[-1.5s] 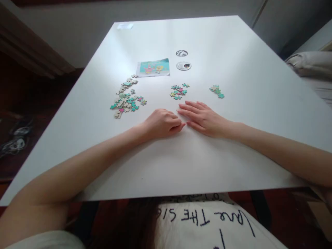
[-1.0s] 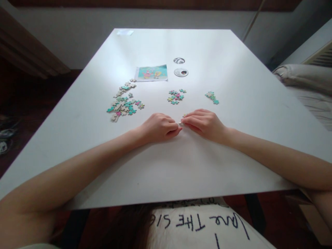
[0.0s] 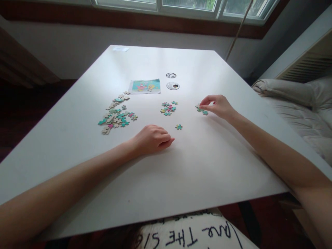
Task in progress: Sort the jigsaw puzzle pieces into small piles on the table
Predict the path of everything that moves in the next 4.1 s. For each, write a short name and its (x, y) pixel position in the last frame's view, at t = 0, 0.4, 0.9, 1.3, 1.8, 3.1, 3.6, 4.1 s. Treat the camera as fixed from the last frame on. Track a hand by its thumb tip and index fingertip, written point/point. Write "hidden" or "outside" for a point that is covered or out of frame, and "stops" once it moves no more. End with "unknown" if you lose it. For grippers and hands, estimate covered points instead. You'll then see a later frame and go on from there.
green and yellow puzzle piece: (179, 127) (179, 127) (179, 127) (179, 127) (179, 127) (180, 126) (176, 122) (173, 120)
left hand: (173, 139)/(162, 145) (174, 138)/(161, 144) (174, 139)/(162, 143) (174, 138)/(162, 143) (173, 138)/(165, 142) (173, 135)/(179, 131) (170, 131)/(175, 127) (168, 129)/(173, 125)
right hand: (198, 107)/(201, 106) (206, 98)/(203, 98) (199, 108)/(195, 108) (202, 103)/(198, 103) (204, 103)/(200, 104) (208, 103)/(203, 102) (201, 107)/(198, 107) (200, 108)/(198, 106)

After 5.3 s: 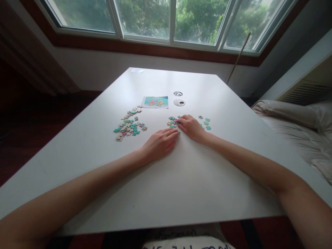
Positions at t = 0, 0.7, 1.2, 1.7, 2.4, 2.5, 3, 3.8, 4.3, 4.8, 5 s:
left hand: (174, 142)/(180, 136) (175, 142)/(180, 139) (174, 141)/(178, 139) (175, 141)/(178, 140) (174, 141)/(178, 140) (173, 141)/(178, 137) (173, 143)/(176, 141) (140, 109)/(141, 111) (135, 109)/(139, 108) (144, 119)/(146, 121) (143, 123)/(146, 124)
right hand: (178, 125)/(176, 122) (184, 125)/(182, 126) (175, 120)/(172, 115) (173, 120)/(172, 120) (185, 125)/(179, 124) (183, 128)/(179, 122) (164, 124)/(163, 117) (169, 128)/(168, 119) (169, 128)/(168, 119) (173, 132)/(169, 128) (173, 142)/(168, 138)

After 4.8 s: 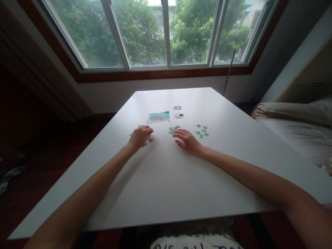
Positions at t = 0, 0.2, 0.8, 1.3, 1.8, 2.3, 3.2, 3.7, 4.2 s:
pale green puzzle piece: hidden hidden (151, 140) (150, 141) (152, 141) (167, 146) (177, 145) stops
left hand: (151, 132)/(152, 134) (149, 135)/(153, 136) (151, 142)/(151, 141) (150, 142)/(151, 141) (151, 143)/(152, 142) (167, 147)/(165, 146) (177, 145)/(175, 145) (176, 148)/(175, 146) (176, 148)/(176, 148)
right hand: (176, 141)/(172, 137) (176, 149)/(172, 146) (181, 148)/(177, 148) (180, 150)/(176, 150) (178, 151)/(175, 152) (177, 151)/(173, 150) (178, 147)/(177, 147) stops

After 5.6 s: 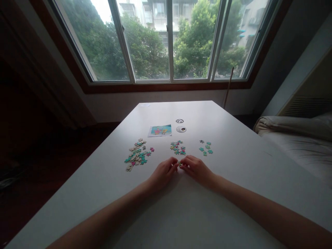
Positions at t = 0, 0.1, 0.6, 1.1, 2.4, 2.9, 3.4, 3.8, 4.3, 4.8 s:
left hand: (178, 164)/(177, 168) (178, 164)/(178, 167) (178, 167)/(178, 169) (178, 166)/(177, 169) (179, 172)/(182, 172) stops
right hand: (180, 166)/(181, 167) (181, 165)/(181, 166) (182, 165)/(181, 165) (181, 166)/(181, 166) (205, 143)/(204, 146) (200, 145)/(196, 141) (200, 146)/(197, 140) (200, 146)/(195, 144) (194, 151)/(188, 149) (193, 152)/(188, 151)

